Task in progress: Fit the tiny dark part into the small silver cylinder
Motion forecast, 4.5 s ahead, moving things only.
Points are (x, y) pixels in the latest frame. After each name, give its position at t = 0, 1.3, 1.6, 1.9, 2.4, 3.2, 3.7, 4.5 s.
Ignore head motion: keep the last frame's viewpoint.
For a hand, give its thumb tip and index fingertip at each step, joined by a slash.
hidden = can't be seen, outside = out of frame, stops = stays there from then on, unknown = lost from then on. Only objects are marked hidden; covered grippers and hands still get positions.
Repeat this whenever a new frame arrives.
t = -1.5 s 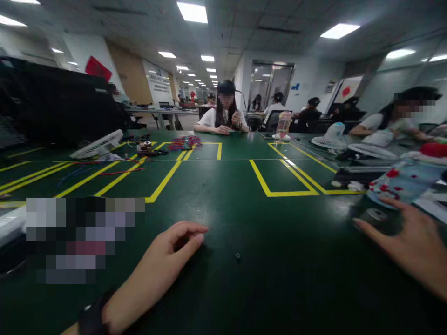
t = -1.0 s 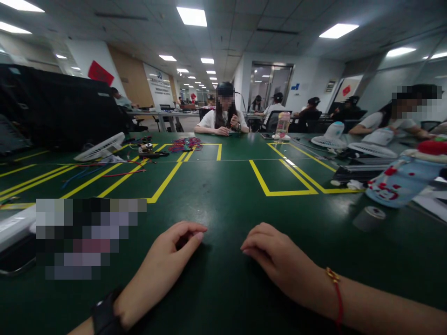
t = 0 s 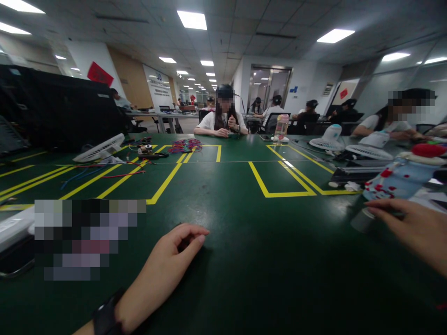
small silver cylinder: (362, 221) (252, 247) (256, 245) (328, 216) (365, 217) (365, 217) (365, 217) (255, 238)
tiny dark ring-shaped part: (365, 207) (241, 235) (237, 245) (233, 256) (233, 256) (323, 194) (367, 206) hidden
left hand: (205, 235)/(209, 235) (239, 234)/(243, 239) (236, 255)/(241, 255) (204, 233)/(211, 229) (204, 232)/(208, 237) (206, 235)/(210, 240) (208, 235)/(211, 242) (214, 234)/(221, 236)
right hand: (372, 213)/(371, 209) (251, 264)/(249, 231) (256, 261)/(252, 231) (325, 220)/(327, 202) (348, 216)/(367, 198) (332, 201)/(325, 196) (372, 208)/(372, 203) (257, 248)/(250, 228)

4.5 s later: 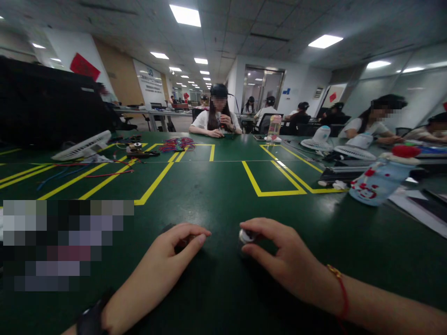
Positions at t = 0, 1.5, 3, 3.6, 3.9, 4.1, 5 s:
small silver cylinder: (247, 237) (367, 215) hidden (235, 243) (235, 244) (236, 246) (340, 217)
tiny dark ring-shaped part: hidden (224, 254) hidden (235, 238) (233, 240) (230, 243) (223, 251)
left hand: (205, 235)/(212, 237) (221, 241)/(227, 237) (208, 228)/(213, 234) (231, 240)/(237, 236) (238, 236)/(245, 238) (222, 234)/(227, 235) (213, 226)/(218, 220)
right hand: (249, 247)/(242, 227) (353, 215)/(365, 200) unknown

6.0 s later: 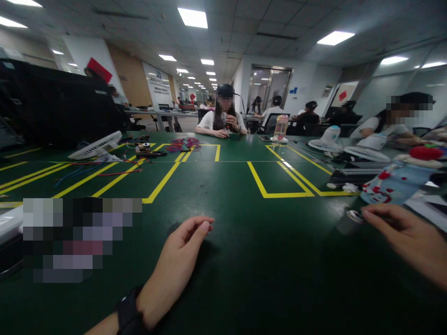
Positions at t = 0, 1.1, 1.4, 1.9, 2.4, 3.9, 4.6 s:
small silver cylinder: (350, 222) (235, 244) (240, 245) (318, 213) (381, 222) (330, 219) (241, 247)
tiny dark ring-shaped part: (360, 215) hidden hidden (225, 252) stops
left hand: (209, 221)/(213, 221) (236, 236)/(242, 236) (226, 232)/(231, 233) (215, 232)/(221, 230) (181, 217)/(184, 242) (194, 225)/(195, 242) (229, 229)/(235, 231)
right hand: (364, 216)/(364, 212) (235, 265)/(236, 219) (241, 261)/(234, 230) (317, 217)/(318, 197) (299, 236)/(293, 213) (336, 226)/(330, 203) (244, 263)/(237, 231)

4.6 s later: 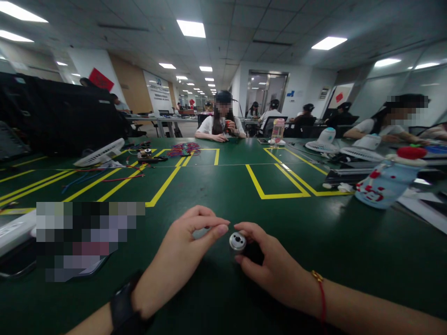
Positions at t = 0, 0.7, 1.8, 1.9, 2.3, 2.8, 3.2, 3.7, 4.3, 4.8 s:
small silver cylinder: (237, 244) (374, 222) (372, 223) (372, 223) (364, 218) (239, 239) (242, 239) (275, 233) (328, 226) (366, 221)
tiny dark ring-shaped part: (224, 250) (224, 250) (380, 214) (378, 213) (323, 221) (240, 234) (242, 231) (233, 240) (223, 250) (249, 236)
left hand: (227, 228)/(232, 230) (196, 229)/(203, 224) (201, 236)/(207, 235) (201, 236)/(207, 235) (202, 238)/(209, 237) (223, 236)/(228, 230) (242, 233)/(248, 235) (222, 247)/(225, 249) (201, 228)/(207, 227) (201, 233)/(207, 232)
right hand: (242, 259)/(235, 229) (366, 222)/(375, 211) (386, 217)/(384, 216) (383, 215)/(383, 215) (360, 218)/(364, 207) (237, 261)/(240, 215) (238, 255)/(238, 221) (274, 242)/(273, 218) (333, 219)/(347, 195) (255, 238)/(251, 238)

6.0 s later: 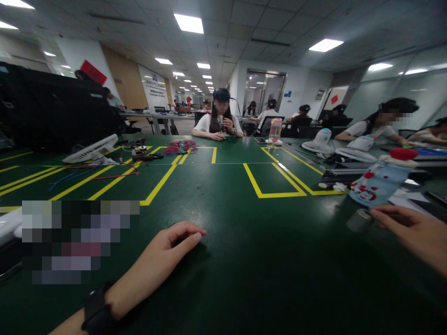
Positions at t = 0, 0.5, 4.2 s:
small silver cylinder: (359, 221) (358, 219) (286, 223)
left hand: (202, 233)/(208, 236) (203, 233)/(208, 237) (192, 230)/(198, 240)
right hand: (374, 214)/(378, 215) (360, 219)/(363, 209) (293, 230)/(286, 207)

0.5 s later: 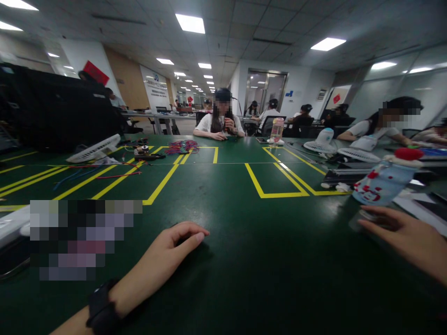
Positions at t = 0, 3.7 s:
small silver cylinder: (362, 221) (289, 224)
left hand: (206, 233)/(211, 237) (195, 230)/(201, 240)
right hand: (365, 221)/(367, 210) (296, 231)/(289, 208)

